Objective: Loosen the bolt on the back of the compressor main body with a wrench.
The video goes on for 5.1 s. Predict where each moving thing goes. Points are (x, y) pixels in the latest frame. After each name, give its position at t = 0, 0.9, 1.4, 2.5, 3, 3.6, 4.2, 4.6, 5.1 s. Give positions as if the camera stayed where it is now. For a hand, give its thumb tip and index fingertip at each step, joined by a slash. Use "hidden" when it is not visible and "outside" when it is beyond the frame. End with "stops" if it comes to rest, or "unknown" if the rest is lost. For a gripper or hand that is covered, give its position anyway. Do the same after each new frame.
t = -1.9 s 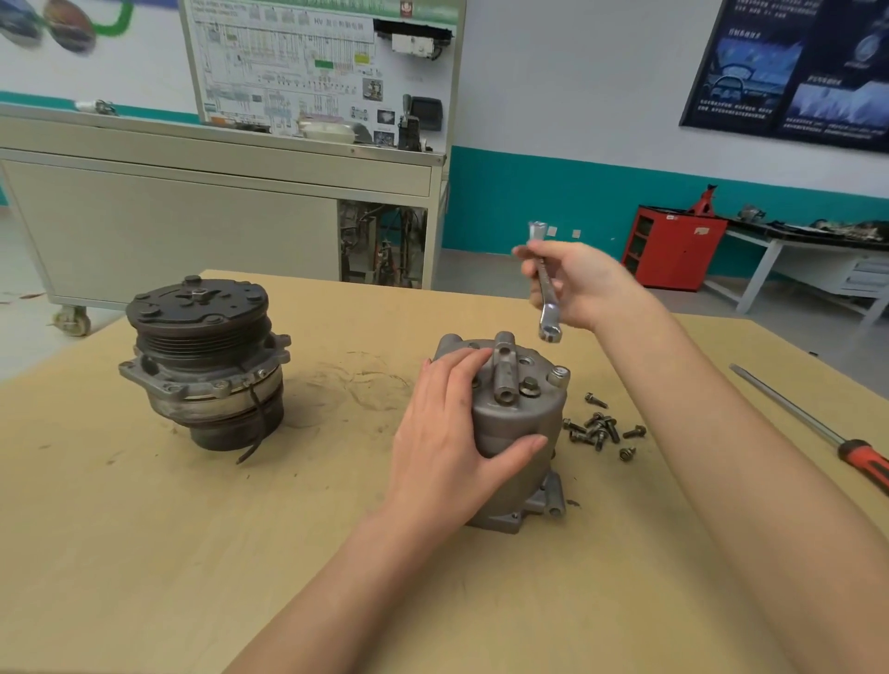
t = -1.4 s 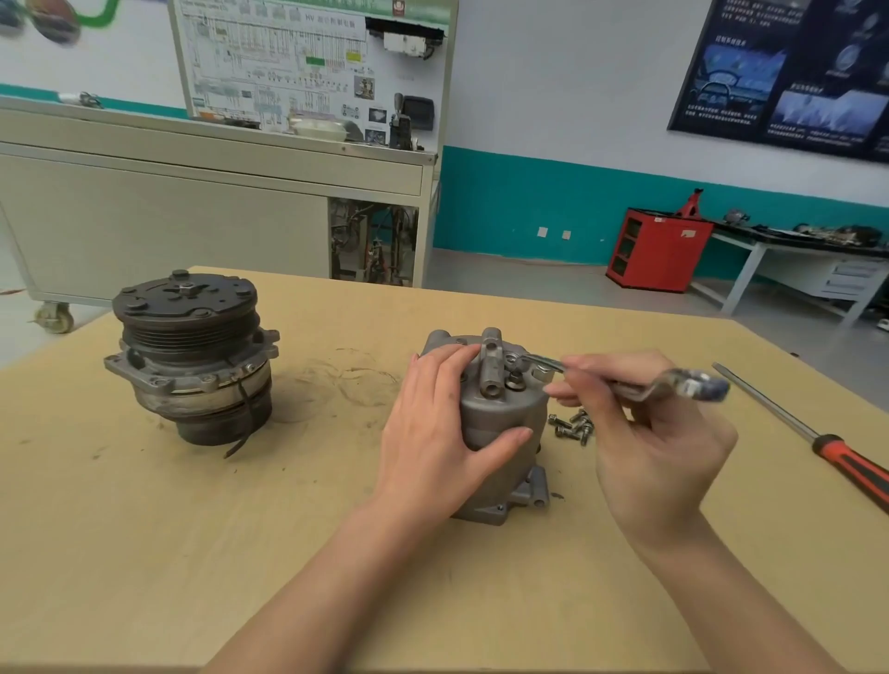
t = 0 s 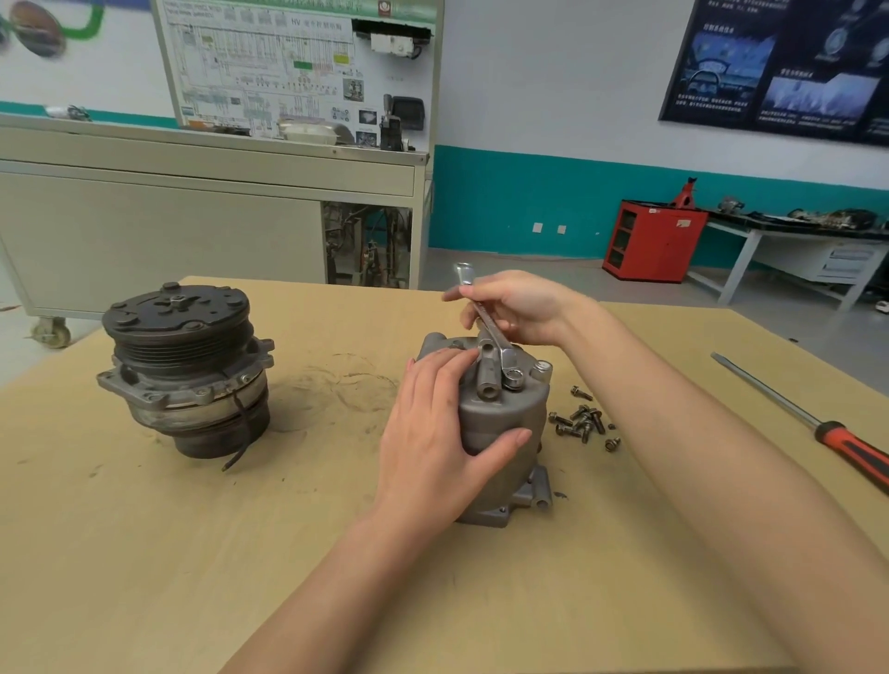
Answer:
silver offset ring wrench: (488, 324) (573, 414) (569, 408) (490, 302) (610, 305) (570, 435) (626, 420) (630, 407) (483, 311)
right hand: (460, 291)/(447, 303) (546, 402)/(553, 385) (538, 401)/(549, 380) (463, 269)/(448, 280) (589, 269)/(590, 287) (526, 412)/(532, 396) (605, 417)/(585, 396) (630, 384)/(605, 385) (457, 285)/(440, 296)

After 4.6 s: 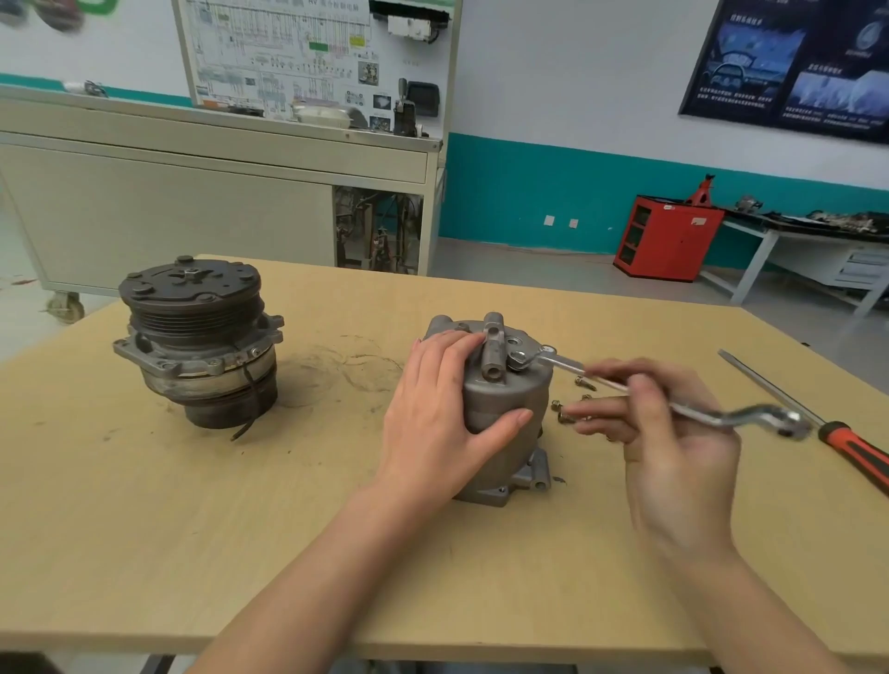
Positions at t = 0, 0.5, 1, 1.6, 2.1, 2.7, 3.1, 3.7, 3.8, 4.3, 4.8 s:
silver offset ring wrench: (632, 392) (491, 296) (502, 295) (595, 244) (598, 380) (580, 399) (592, 332) (510, 278) (517, 265) (632, 296) (616, 363)
right hand: (632, 370)/(608, 370) (466, 269)/(448, 279) (489, 266)/(464, 276) (602, 202)/(595, 211) (574, 369)/(583, 364) (562, 405)/(573, 375) (614, 319)/(600, 313) (487, 256)/(477, 264) (512, 234)/(501, 245) (635, 272)/(614, 253) (599, 361)/(576, 338)

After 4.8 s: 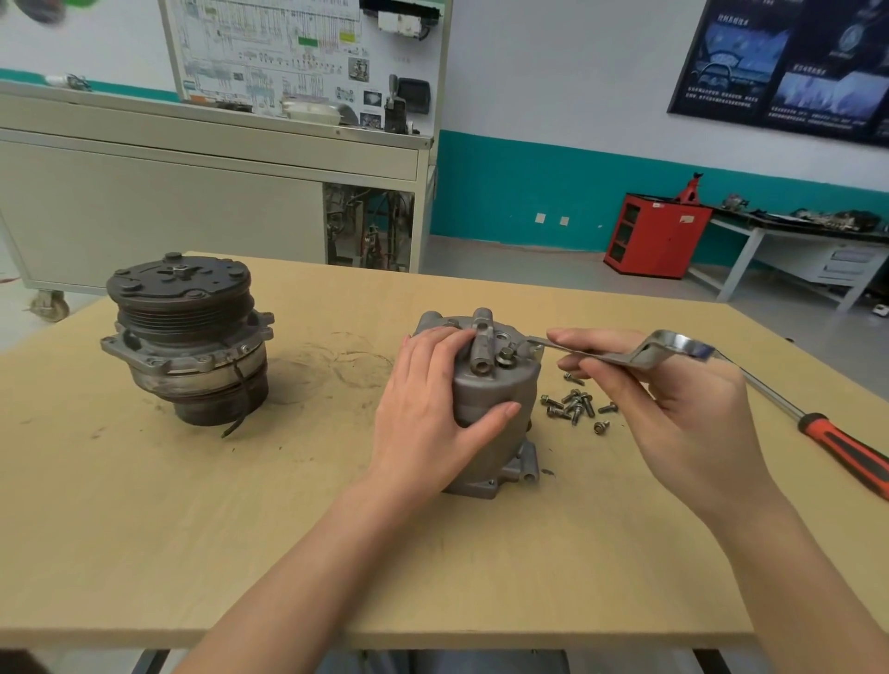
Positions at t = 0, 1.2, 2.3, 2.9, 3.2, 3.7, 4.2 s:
silver offset ring wrench: (600, 356) (527, 413) (487, 292) (630, 278) (554, 385) (615, 355) (475, 291)
right hand: (584, 354)/(562, 332) (503, 384)/(496, 383) (473, 263)/(454, 276) (604, 258)/(611, 268) (525, 375)/(550, 364) (620, 341)/(618, 329) (455, 267)/(440, 273)

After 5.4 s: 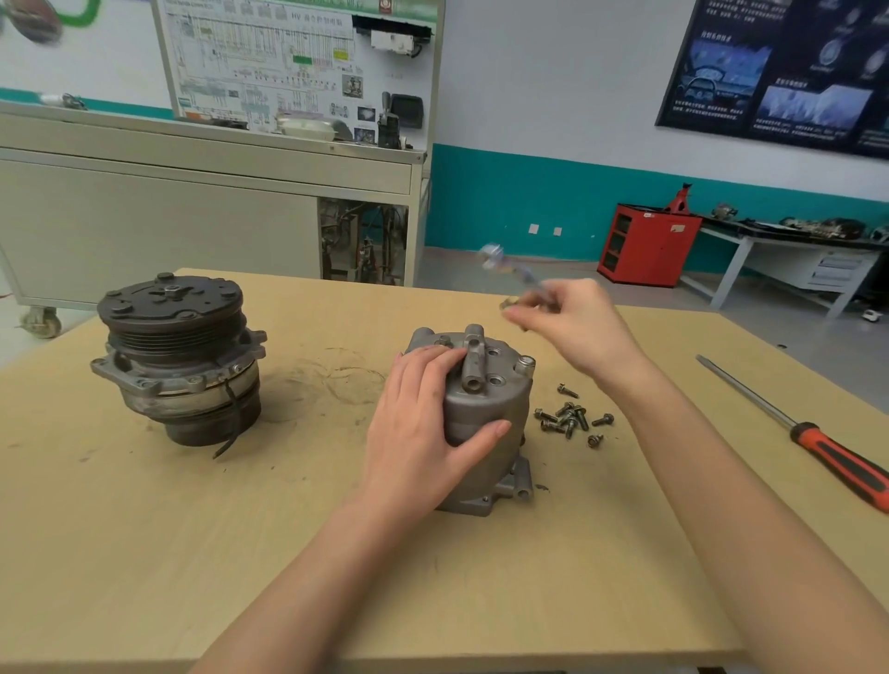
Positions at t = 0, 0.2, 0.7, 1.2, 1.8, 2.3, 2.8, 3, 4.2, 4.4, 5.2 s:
silver offset ring wrench: (531, 281) (590, 352) (630, 376) (615, 372) (600, 368) (547, 450) (546, 424) (564, 422) (498, 410) (581, 387) (445, 285)
gray compressor main body: (474, 420) (468, 423) (456, 429) (423, 430) (438, 425) (437, 425) (437, 426) (437, 426) (432, 424) stops
short hex bolt: (508, 304) (523, 336) (553, 402) stops
hex bolt with brass washer: hidden (439, 368) (432, 377) (426, 385) (474, 376) hidden hidden hidden (471, 371) stops
left hand: (504, 416)/(462, 349) (505, 396)/(453, 293) (494, 402)/(490, 301) (449, 416)/(465, 337) (487, 410)/(453, 326) (474, 413)/(484, 350) (470, 415)/(484, 358) (471, 415)/(486, 358) (395, 383)/(378, 309) (363, 349)/(361, 297) (379, 387)/(358, 324)
right hand: (498, 308)/(514, 322) (570, 379)/(583, 385) (612, 364)/(606, 393) (609, 347)/(592, 362) (606, 353)/(576, 354) (530, 440)/(509, 424) (560, 436)/(550, 397) (632, 455)/(643, 457) (482, 455)/(505, 513) (676, 366)/(684, 409) (438, 190)/(434, 217)

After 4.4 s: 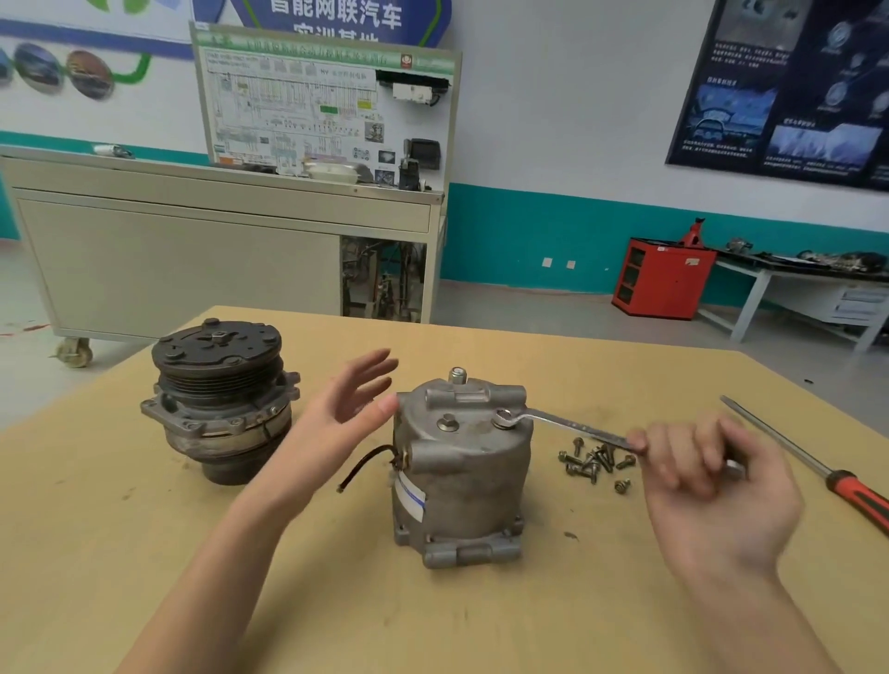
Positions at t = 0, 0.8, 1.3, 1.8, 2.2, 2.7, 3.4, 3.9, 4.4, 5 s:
silver offset ring wrench: (611, 438) (471, 329) (554, 379) (568, 385) (578, 379) (604, 405) (507, 362) (439, 363) (468, 437) (567, 386)
left hand: (398, 396)/(393, 344) (411, 432)/(389, 368) (412, 430)/(389, 367) (408, 431)/(390, 370) (407, 430)/(391, 369) (407, 428)/(391, 371) (409, 428)/(390, 371) (408, 426)/(390, 371) (326, 426)/(344, 380) (410, 431)/(397, 373)
right hand: (706, 420)/(717, 464) (465, 241)/(461, 267) (640, 319)/(619, 338) (653, 338)/(636, 352) (667, 315)/(650, 342) (728, 354)/(700, 374) (488, 309)/(489, 324) (355, 305)/(360, 308) (309, 480)/(339, 484) (600, 338)/(595, 342)

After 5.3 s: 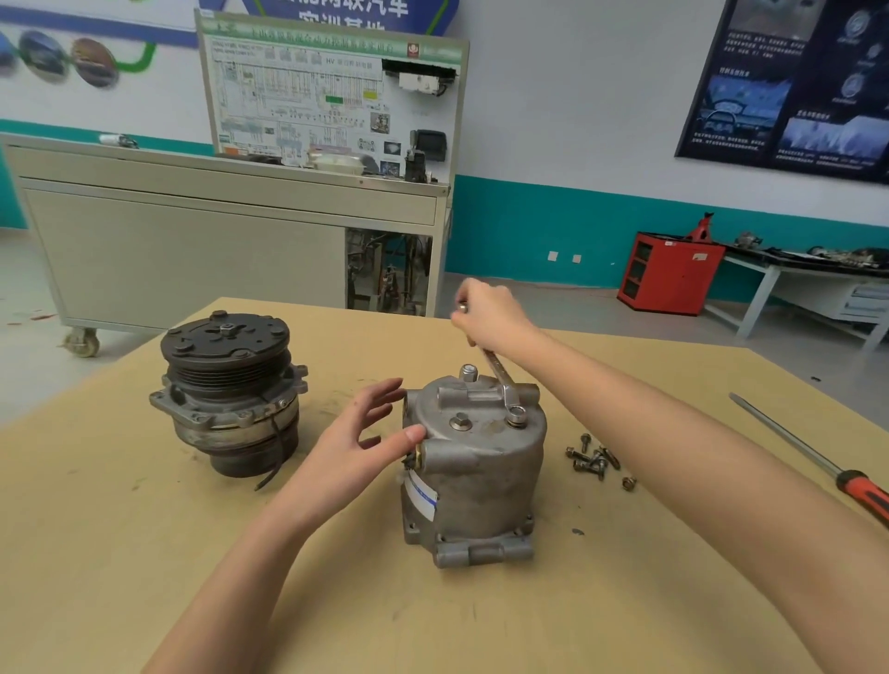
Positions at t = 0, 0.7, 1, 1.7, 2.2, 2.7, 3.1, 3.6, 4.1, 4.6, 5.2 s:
silver offset ring wrench: (493, 361) (622, 457) (567, 373) (570, 368) (572, 364) (600, 383) (631, 404) (610, 386) (594, 371) (554, 361) (513, 349)
gray compressor main body: (472, 468) (471, 470) (471, 469) (473, 461) (470, 468) (470, 471) (472, 468) (469, 470) (471, 469) (469, 493) (472, 468)
left hand: (423, 426)/(405, 368) (420, 427)/(406, 372) (421, 425)/(407, 370) (403, 446)/(402, 403) (418, 422)/(410, 372) (414, 425)/(413, 390) (420, 427)/(413, 373) (416, 426)/(415, 387) (419, 424)/(412, 374) (389, 420)/(391, 390) (418, 422)/(409, 370)
right hand: (457, 306)/(459, 299) (727, 465)/(702, 508) (617, 333)/(603, 339) (365, 475)/(386, 481) (612, 316)/(605, 330) (319, 327)/(333, 336) (715, 372)/(701, 402) (312, 321)/(313, 317) (659, 320)/(647, 349) (326, 412)/(326, 426) (488, 278)/(487, 292)

